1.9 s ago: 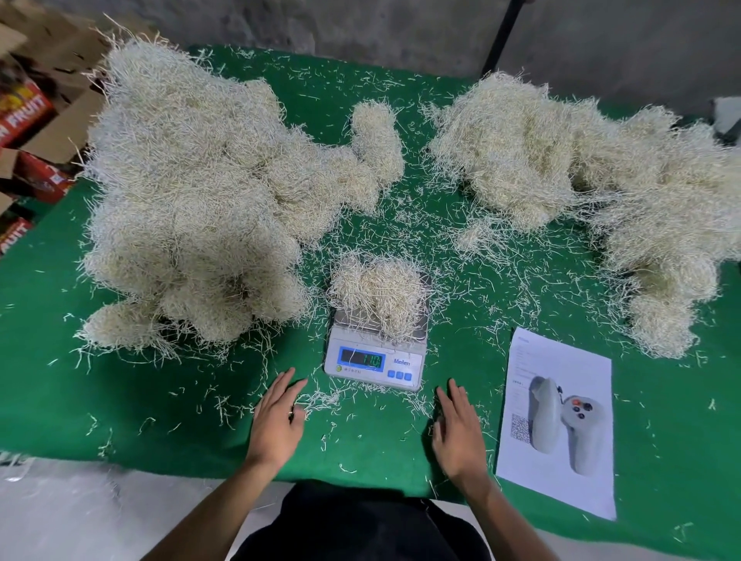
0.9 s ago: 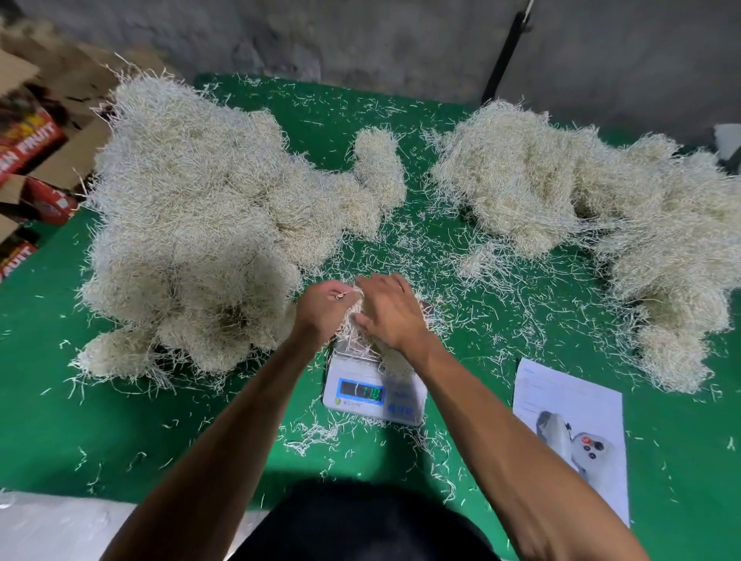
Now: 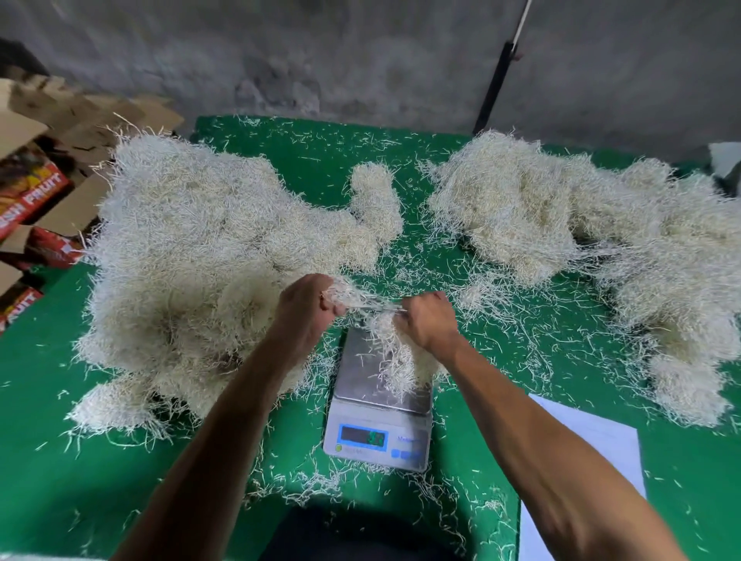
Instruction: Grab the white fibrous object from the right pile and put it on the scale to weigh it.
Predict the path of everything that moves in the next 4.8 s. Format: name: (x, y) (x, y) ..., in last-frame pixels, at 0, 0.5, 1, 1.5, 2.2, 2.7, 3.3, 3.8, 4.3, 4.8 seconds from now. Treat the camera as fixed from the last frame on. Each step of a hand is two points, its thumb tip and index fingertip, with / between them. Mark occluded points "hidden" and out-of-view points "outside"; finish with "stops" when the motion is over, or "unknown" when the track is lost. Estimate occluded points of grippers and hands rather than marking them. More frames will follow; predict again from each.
white fibrous bundle: (399, 345) (400, 358) (410, 348) (410, 348) (390, 355) (391, 356) (391, 356) (391, 356) (393, 367) (389, 365)
left hand: (341, 300)/(339, 291) (328, 267)/(310, 258) (384, 250)/(385, 245) (373, 289)/(370, 278) (344, 331)/(348, 338) (315, 457)/(315, 421) (315, 461)/(315, 424) (326, 357)/(333, 367) (404, 347)/(386, 329) (386, 345)/(371, 326)
right hand: (399, 313)/(407, 320) (359, 312)/(380, 317) (388, 248)/(389, 256) (478, 265)/(488, 260) (437, 327)/(431, 321) (436, 466)/(449, 430) (433, 466)/(446, 430) (446, 349)/(443, 350) (373, 313)/(387, 312) (396, 255)/(405, 262)

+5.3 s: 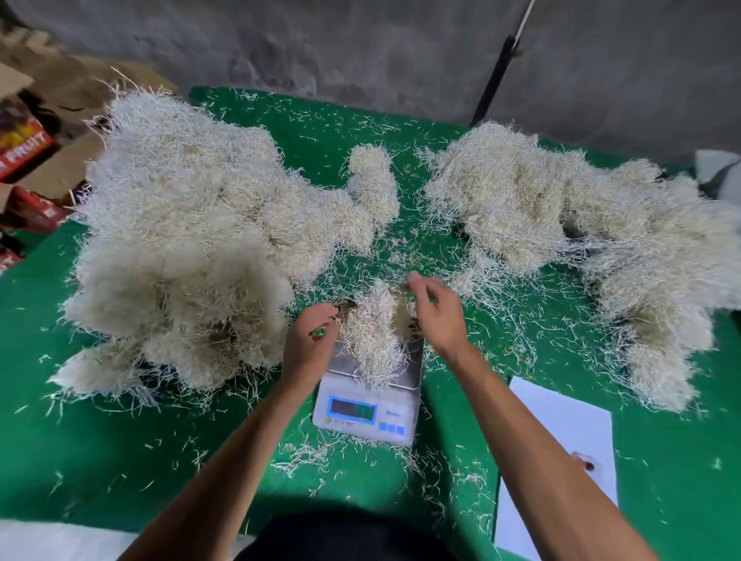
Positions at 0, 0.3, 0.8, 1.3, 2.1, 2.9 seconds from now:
left hand: (335, 321)/(336, 310) (329, 326)/(335, 324) (329, 326)/(336, 328) (343, 281)/(351, 288) (337, 313)/(346, 298) (334, 335)/(337, 331)
right hand: (412, 275)/(403, 284) (407, 287)/(419, 278) (404, 289)/(409, 286) (391, 283)/(380, 279) (391, 300)/(404, 284) (407, 313)/(426, 304)

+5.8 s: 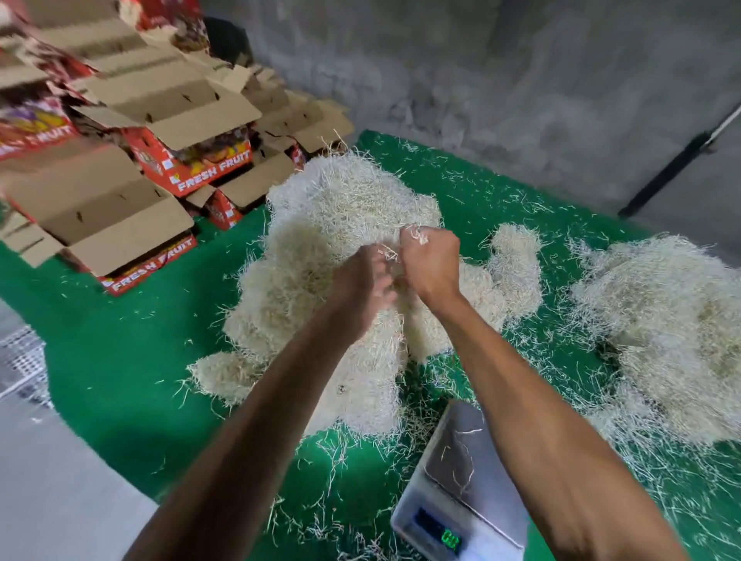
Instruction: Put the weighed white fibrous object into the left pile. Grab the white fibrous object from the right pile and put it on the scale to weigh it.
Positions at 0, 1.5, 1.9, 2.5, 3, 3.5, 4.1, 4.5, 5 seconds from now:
white fibrous bundle: hidden hidden (629, 379) (650, 366) (702, 375) (634, 332) (550, 328) (526, 397) (506, 411)
left hand: (385, 248)/(396, 263) (646, 383)/(647, 354) (650, 376)/(615, 366) (730, 393)/(687, 377) (708, 376)/(708, 355) (659, 340)/(658, 338) (571, 326)/(567, 329) (535, 367)/(552, 382) (513, 402)/(496, 382)
right hand: (404, 227)/(403, 256) (657, 376)/(665, 371) (623, 377)/(626, 387) (675, 386)/(687, 379) (719, 386)/(705, 381) (700, 365)/(705, 370) (615, 376)/(620, 355) (567, 397)/(552, 387) (535, 430)/(543, 401)

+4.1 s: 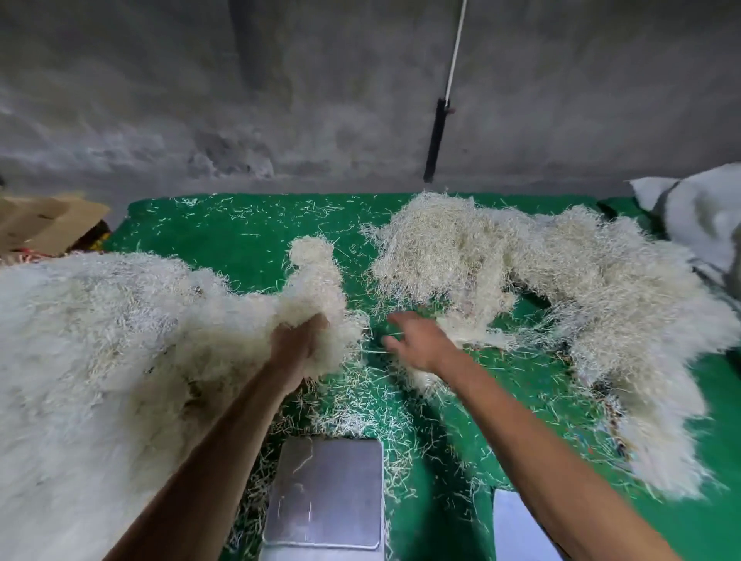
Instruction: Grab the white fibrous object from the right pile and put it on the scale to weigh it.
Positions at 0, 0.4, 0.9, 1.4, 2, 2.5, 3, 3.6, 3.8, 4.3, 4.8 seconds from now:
white fibrous bundle: (324, 330) (313, 412) (300, 438) (318, 478) (312, 476) (312, 476) (312, 476) (300, 441) (308, 431) (205, 479) (186, 456)
left hand: (325, 324)/(320, 330) (290, 388)/(310, 393) (281, 435)/(278, 417) (281, 488)/(283, 482) outside outside (231, 526)/(230, 554) (299, 442)/(265, 423) (284, 438)/(258, 416) (171, 467)/(184, 478) (124, 456)/(154, 454)
right hand: (385, 344)/(387, 322) (296, 412)/(322, 392) (276, 465)/(306, 417) (353, 481)/(365, 459) outside/(414, 542) outside/(414, 546) (405, 487)/(407, 484) (300, 410)/(299, 405) (317, 382)/(315, 390) (383, 324)/(377, 322) (240, 339)/(246, 344)

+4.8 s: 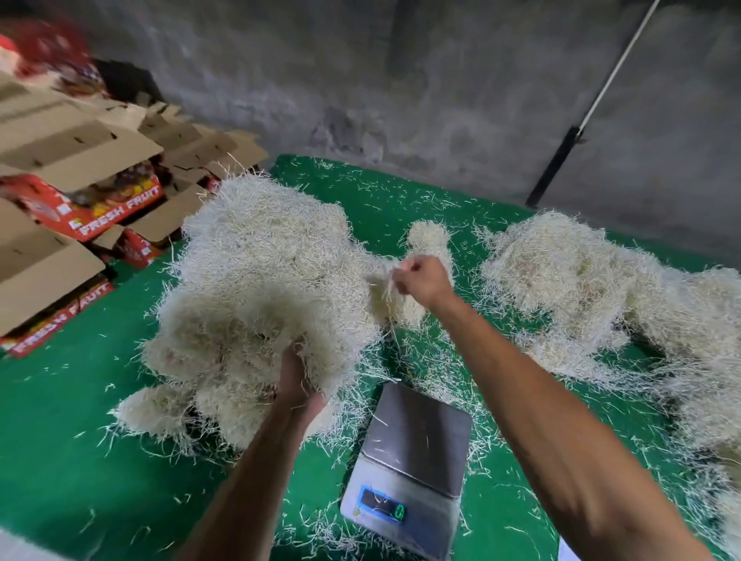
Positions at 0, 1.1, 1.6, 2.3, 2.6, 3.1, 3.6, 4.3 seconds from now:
white fibrous bundle: (328, 359) (417, 417) (404, 410) (404, 410) (404, 410) (405, 407) (412, 428) (417, 424)
left hand: (307, 336)/(327, 342) (369, 346)/(363, 357) (324, 228)/(315, 200) (389, 308)/(390, 301) (390, 341)/(390, 337) (385, 386)/(377, 373) (393, 400)/(411, 389) (387, 399)/(380, 412)
right hand: (398, 281)/(399, 287) (423, 384)/(440, 381) (418, 295)/(415, 319) (403, 299)/(404, 306) (516, 326)/(532, 325) (455, 393)/(467, 387) (443, 422)/(441, 441) (443, 430)/(461, 397)

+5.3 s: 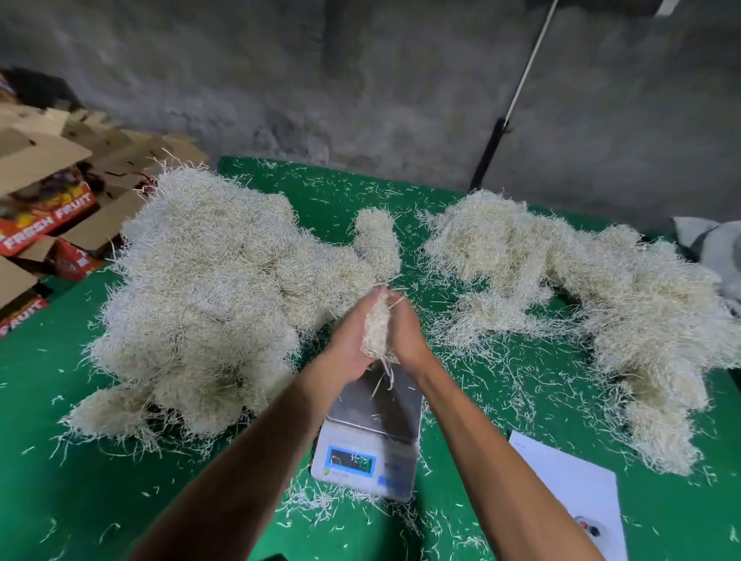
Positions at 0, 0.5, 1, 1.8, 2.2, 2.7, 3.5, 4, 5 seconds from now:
white fibrous bundle: (376, 327) (390, 311) (363, 310) (365, 308) (377, 316) (375, 315) (347, 334) (368, 355) (379, 389)
left hand: (377, 290)/(395, 303) (395, 277)/(384, 289) (356, 288)/(363, 291) (358, 279)/(348, 302) (376, 286)/(399, 295) (375, 298)/(387, 298) (347, 313)/(348, 323) (351, 318)/(358, 335) (313, 416)/(314, 415)
right hand: (392, 294)/(370, 307) (403, 282)/(396, 285) (445, 259)/(437, 264) (397, 281)/(389, 318) (393, 286)/(393, 316) (401, 303)/(391, 308) (494, 286)/(486, 293) (423, 356)/(425, 367) (440, 451)/(434, 459)

